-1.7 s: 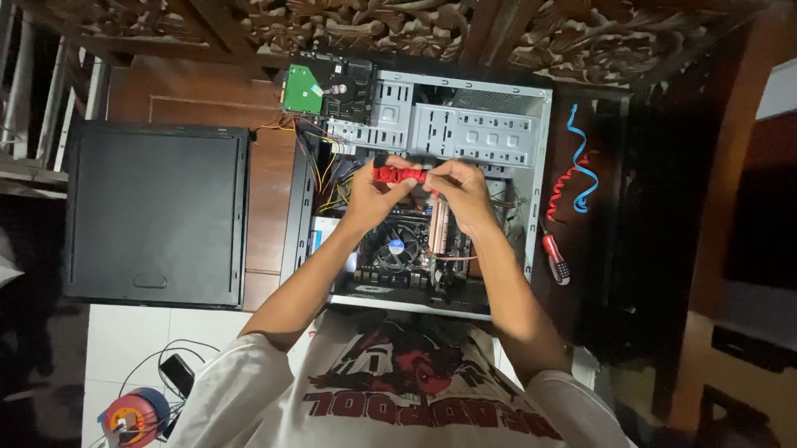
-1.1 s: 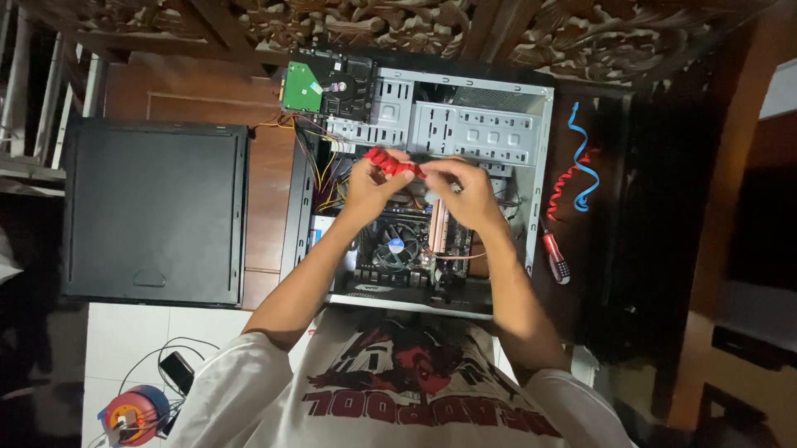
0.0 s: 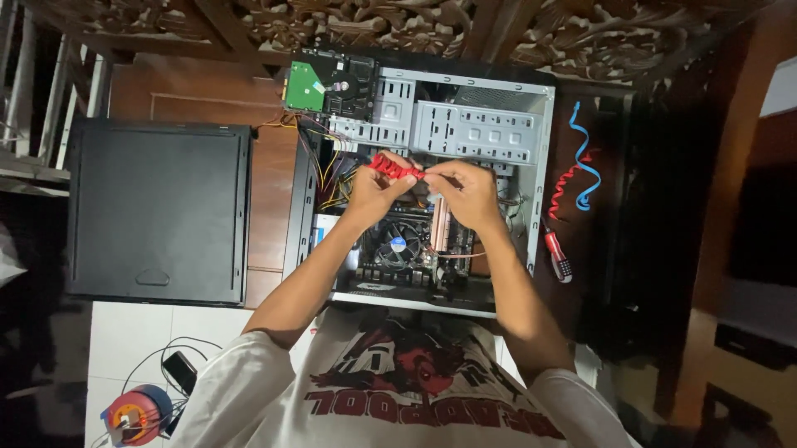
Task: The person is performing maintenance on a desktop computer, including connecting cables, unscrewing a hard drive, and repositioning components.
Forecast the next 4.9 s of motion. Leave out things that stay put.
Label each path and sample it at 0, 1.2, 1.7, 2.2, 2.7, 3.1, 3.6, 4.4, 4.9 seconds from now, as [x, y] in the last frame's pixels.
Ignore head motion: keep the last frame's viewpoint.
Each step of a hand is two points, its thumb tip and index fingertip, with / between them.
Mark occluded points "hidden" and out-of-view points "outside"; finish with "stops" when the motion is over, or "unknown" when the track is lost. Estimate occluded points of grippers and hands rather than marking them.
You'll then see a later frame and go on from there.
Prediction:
red coiled SATA cable: [395, 169] [398, 162] [415, 186] [415, 187] [400, 173] [402, 179] [414, 182] [406, 185] [411, 188]
left hand: [415, 180]/[410, 166] [407, 168]/[411, 151] [403, 172]/[413, 193] [425, 197]/[427, 179] [414, 172]/[418, 168] [423, 176]/[427, 179] [422, 190]/[421, 179] [416, 186]/[419, 192] [428, 201]/[424, 186]
right hand: [425, 178]/[426, 173] [410, 191]/[415, 192] [432, 182]/[432, 161] [436, 176]/[435, 193] [436, 184]/[431, 155] [423, 181]/[419, 164] [429, 180]/[434, 176] [420, 188]/[418, 173] [430, 178]/[431, 179]

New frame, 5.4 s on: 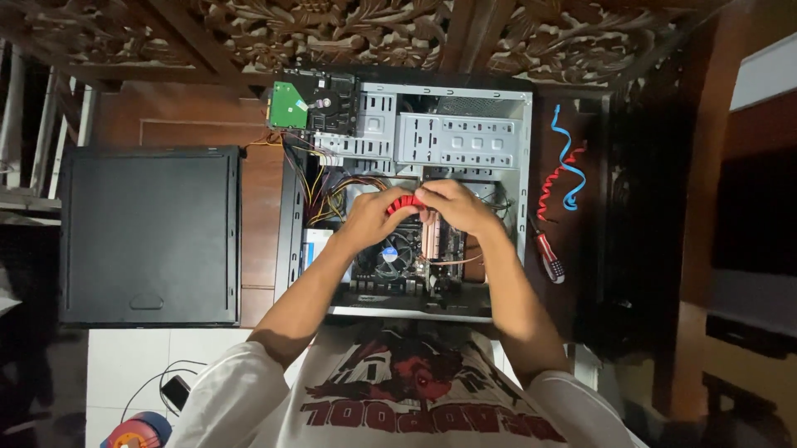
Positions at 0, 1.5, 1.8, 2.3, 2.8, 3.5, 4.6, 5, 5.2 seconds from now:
red coiled SATA cable: [403, 202] [404, 186] [398, 194] [392, 194] [390, 193] [402, 201] [403, 199] stops
left hand: [415, 207]/[414, 198] [403, 197]/[410, 182] [408, 201]/[403, 188] [405, 195]/[403, 185] [406, 195]/[409, 189] [402, 207]/[404, 199] [409, 207]/[392, 198] [414, 207]/[392, 182] [411, 206]/[400, 184]
right hand: [419, 192]/[420, 213] [414, 178]/[417, 184] [406, 180]/[417, 188] [405, 182]/[409, 191] [405, 194]/[400, 180] [422, 195]/[416, 197] [420, 187]/[422, 207] [423, 191]/[420, 206] [416, 184]/[419, 203]

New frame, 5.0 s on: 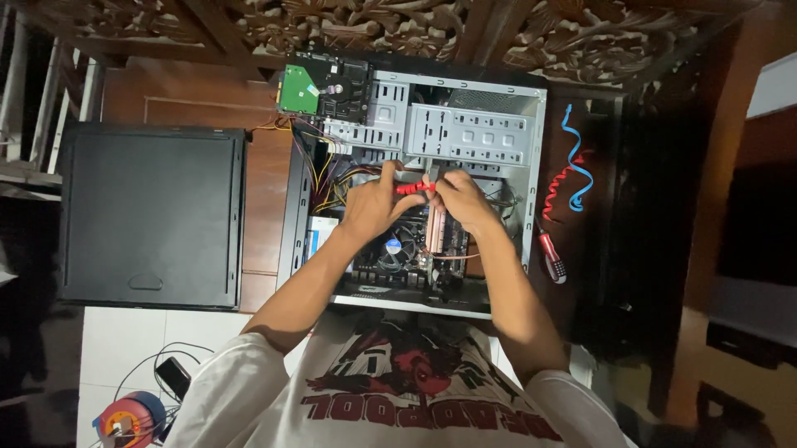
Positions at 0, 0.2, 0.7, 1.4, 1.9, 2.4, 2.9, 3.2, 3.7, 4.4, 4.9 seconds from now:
red coiled SATA cable: [412, 188] [414, 187] [411, 190] [401, 180] [413, 188] [410, 189] [395, 190] [397, 179] [401, 189] [392, 181] [397, 183]
left hand: [421, 199]/[401, 174] [418, 199]/[408, 175] [418, 195]/[418, 180] [410, 179]/[413, 179] [426, 203]/[412, 179] [417, 194]/[412, 185] [411, 190]/[414, 185] [409, 179]/[412, 181] [412, 193]/[416, 195] [408, 181]/[412, 180] [413, 185]/[415, 180]
right hand: [430, 184]/[426, 199] [424, 177]/[426, 196] [419, 178]/[424, 200] [411, 183]/[413, 173] [423, 174]/[429, 180] [422, 173]/[430, 194] [416, 172]/[443, 187] [413, 182]/[414, 162] [424, 188]/[421, 181] [413, 196]/[412, 171] [421, 175]/[423, 162]

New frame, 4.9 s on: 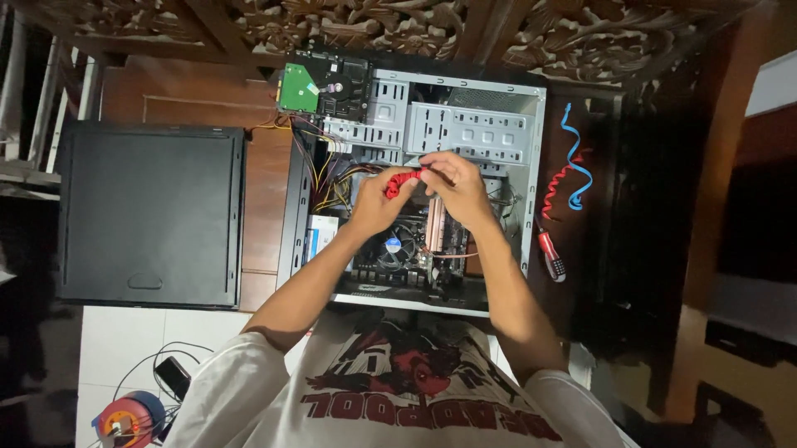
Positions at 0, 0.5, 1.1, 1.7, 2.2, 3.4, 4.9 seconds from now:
red coiled SATA cable: [398, 182] [393, 175] [402, 180] [418, 184] [418, 184] [412, 177] [406, 204]
right hand: [422, 173]/[424, 161] [419, 171]/[422, 169] [427, 168]/[418, 167] [435, 168]/[427, 172] [429, 173]/[430, 181] [429, 164]/[430, 159] [426, 178]/[426, 162]

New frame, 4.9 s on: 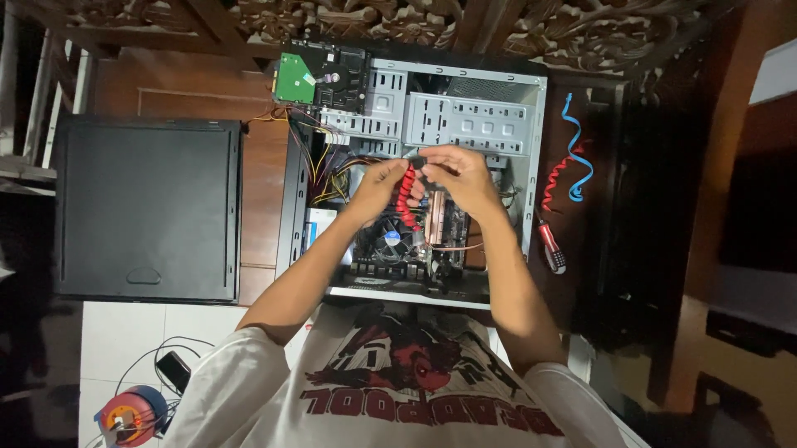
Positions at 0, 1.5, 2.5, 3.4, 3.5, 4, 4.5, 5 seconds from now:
red coiled SATA cable: [405, 197] hidden [420, 208] [424, 205] [425, 205] [423, 206] [424, 206] [414, 208]
left hand: [405, 164]/[417, 171] [428, 195]/[428, 192] [426, 190]/[425, 192] [427, 193]/[428, 189] [430, 193]/[430, 188] [422, 187]/[415, 185] [426, 188]/[418, 184] [410, 186]/[411, 179]
right hand: [425, 170]/[424, 154] [446, 187]/[437, 187] [436, 182]/[436, 180] [439, 181]/[437, 180] [436, 183]/[434, 183] [441, 183]/[436, 182] [445, 182]/[436, 174] [443, 180]/[435, 173]

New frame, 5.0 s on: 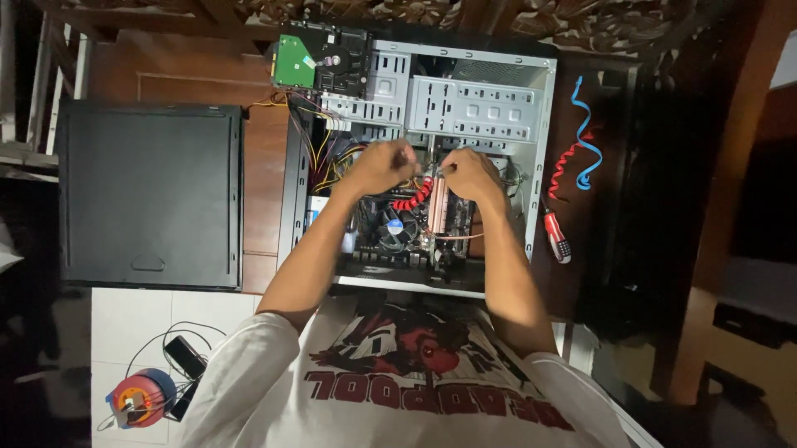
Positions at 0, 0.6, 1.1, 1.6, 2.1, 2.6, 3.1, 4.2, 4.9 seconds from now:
red coiled SATA cable: [417, 198] [433, 189] [445, 183] [453, 191] [453, 183] [456, 188] [457, 184] [452, 190] [453, 192]
left hand: [413, 176]/[414, 169] [442, 187]/[435, 187] [450, 181]/[439, 180] [441, 188]/[448, 181] [436, 189]/[443, 181] [438, 190]/[445, 184] [443, 191]/[448, 181] stops
right hand: [447, 170]/[439, 162] [457, 157]/[452, 155] [451, 206]/[455, 197] [467, 199]/[465, 192] [466, 200]/[466, 199] [470, 203]/[474, 195] [471, 199]/[480, 200] [468, 211]/[474, 208] [468, 212]/[475, 211]

